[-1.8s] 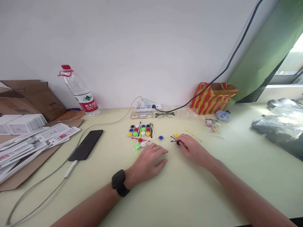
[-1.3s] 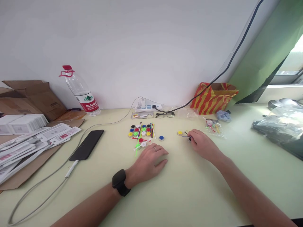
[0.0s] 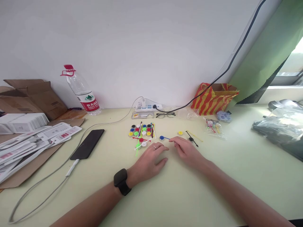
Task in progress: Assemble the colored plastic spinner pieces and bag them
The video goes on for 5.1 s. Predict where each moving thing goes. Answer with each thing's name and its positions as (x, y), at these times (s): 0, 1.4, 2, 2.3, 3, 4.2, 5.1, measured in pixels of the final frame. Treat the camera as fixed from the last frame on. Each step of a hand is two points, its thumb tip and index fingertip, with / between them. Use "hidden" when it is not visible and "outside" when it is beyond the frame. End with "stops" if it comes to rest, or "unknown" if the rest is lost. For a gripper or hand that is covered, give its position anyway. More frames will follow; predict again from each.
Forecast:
blue spinner arrow: (168, 139) (163, 153) (166, 155) stops
blue round spinner base: (162, 137) (166, 154) stops
yellow spinner arrow: (196, 137) (196, 137) (196, 137) (196, 137) (196, 137) (194, 128) (198, 126)
left hand: (165, 160)/(170, 152) (165, 156)/(166, 148) (165, 157)/(168, 158) (166, 160)/(166, 161) (158, 153)/(164, 145) (160, 150)/(163, 148) (160, 150)/(163, 149)
right hand: (178, 145)/(169, 144) (171, 154)/(174, 152) (169, 153)/(171, 153) (169, 155)/(171, 155) (180, 141)/(175, 146) (198, 132)/(197, 133) (194, 128)/(192, 128)

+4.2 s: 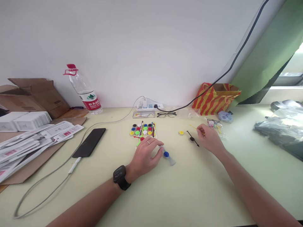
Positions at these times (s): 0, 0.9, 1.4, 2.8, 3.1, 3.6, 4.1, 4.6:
blue spinner arrow: (166, 154) (166, 154) (166, 154) (167, 154) (167, 153) (166, 141) stops
blue round spinner base: (166, 154) (166, 154) (166, 154) (166, 154) (166, 154) (166, 141) stops
yellow spinner arrow: (195, 127) (199, 126) (189, 131) (187, 139) (186, 141) (182, 145) (168, 154) (165, 156)
yellow round spinner base: (181, 132) (181, 132) (181, 132) (182, 140) (180, 144) (177, 149) (162, 158) (166, 157)
left hand: (161, 149)/(164, 147) (161, 149)/(164, 148) (163, 151)/(166, 151) (170, 168)/(163, 171) (169, 167)/(168, 167) (166, 159)/(169, 146) (166, 159)/(172, 152) (169, 161)/(172, 151)
right hand: (199, 132)/(198, 133) (195, 127)/(193, 128) (193, 131)/(189, 133) (193, 137)/(190, 139) (191, 140)/(189, 142) (189, 143)/(185, 146) (177, 153)/(172, 155) (171, 157)/(171, 156)

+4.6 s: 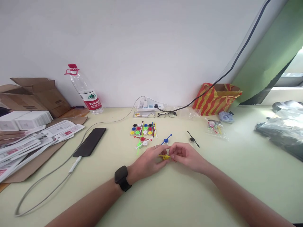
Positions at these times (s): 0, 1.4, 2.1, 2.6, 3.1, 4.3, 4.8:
blue spinner arrow: (166, 140) (166, 140) (166, 140) (166, 140) (166, 140) (163, 143) (167, 151)
blue round spinner base: (166, 141) (166, 141) (166, 141) (166, 141) (166, 141) (164, 144) (167, 151)
black arrow spinner: (192, 139) (192, 139) (192, 139) (193, 138) (185, 137) (170, 138) (171, 148)
red arrow spinner: (143, 139) (143, 139) hidden hidden (143, 137) (158, 144) (163, 152)
white arrow spinner: (145, 143) (145, 143) (145, 142) (144, 142) (148, 136) (152, 147) (157, 152)
left hand: (169, 161)/(173, 152) (170, 165)/(167, 163) (163, 150)/(165, 146) (150, 136)/(150, 137) (147, 137)/(146, 139) (165, 154)/(167, 142) (162, 161)/(169, 141)
right hand: (171, 157)/(171, 157) (170, 157)/(170, 158) (189, 133)/(185, 140) (188, 136)/(190, 134) (186, 140)/(181, 136) (169, 154)/(164, 142) (170, 159)/(165, 149)

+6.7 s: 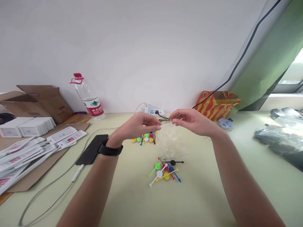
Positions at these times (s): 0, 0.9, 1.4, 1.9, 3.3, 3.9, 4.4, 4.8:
clear plastic bag: (169, 137) (154, 136) (152, 136) (155, 134) (166, 134) (166, 133) (166, 132) (163, 134)
left hand: (162, 129)/(162, 130) (157, 126)/(153, 125) (156, 123)/(151, 124) (155, 122)/(149, 120) (151, 131)/(149, 132) (170, 144)/(179, 132) (165, 137)/(173, 125) (165, 136)/(173, 125)

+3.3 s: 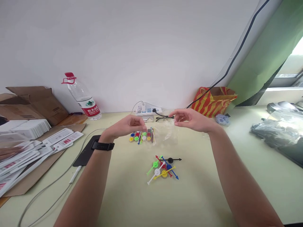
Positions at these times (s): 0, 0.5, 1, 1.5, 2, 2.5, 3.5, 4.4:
clear plastic bag: (162, 133) (162, 132) (162, 131) (159, 133) (159, 133) (167, 142) (167, 143) (157, 129)
left hand: (147, 130)/(145, 131) (166, 143)/(175, 131) (161, 137)/(170, 124) (161, 136)/(169, 123) (161, 136)/(171, 124) (173, 152)/(183, 130) (172, 155)/(185, 131) (157, 136)/(159, 125)
right hand: (176, 127)/(169, 119) (168, 129)/(160, 122) (172, 132)/(172, 134) (171, 139)/(164, 137) (170, 141)/(161, 139) (192, 184)/(153, 154) unknown

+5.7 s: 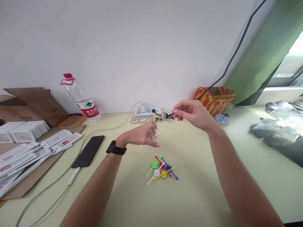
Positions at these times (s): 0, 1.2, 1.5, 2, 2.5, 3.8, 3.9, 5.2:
blue spinner arrow: (169, 168) (169, 168) (169, 168) (169, 168) (169, 168) (169, 168) (169, 168) (171, 114)
blue round spinner base: (169, 168) (169, 168) (169, 168) (169, 168) (169, 168) (169, 168) (169, 168) (170, 115)
black arrow spinner: (164, 116) (165, 140) (159, 128) (154, 128) (154, 129) (159, 133) (154, 131) (161, 135)
red arrow spinner: (163, 166) (163, 166) (163, 166) (164, 167) (161, 131) (162, 134) (157, 130) (163, 141)
clear plastic bag: (157, 125) (166, 130) (164, 122) (153, 117) (153, 121) (161, 126) (153, 121) (162, 126)
left hand: (158, 148)/(157, 132) (162, 130)/(171, 132) (160, 119)/(161, 122) (160, 120)/(160, 118) (161, 123)/(160, 123) (165, 125)/(165, 124) (159, 121)/(158, 122) (173, 140)/(170, 132)
right hand: (174, 112)/(174, 114) (175, 111)/(171, 106) (174, 120)/(172, 121) (157, 162)/(158, 160) (165, 123)/(166, 125) (171, 116)/(171, 120) (169, 139)/(167, 141) (178, 109)/(174, 109)

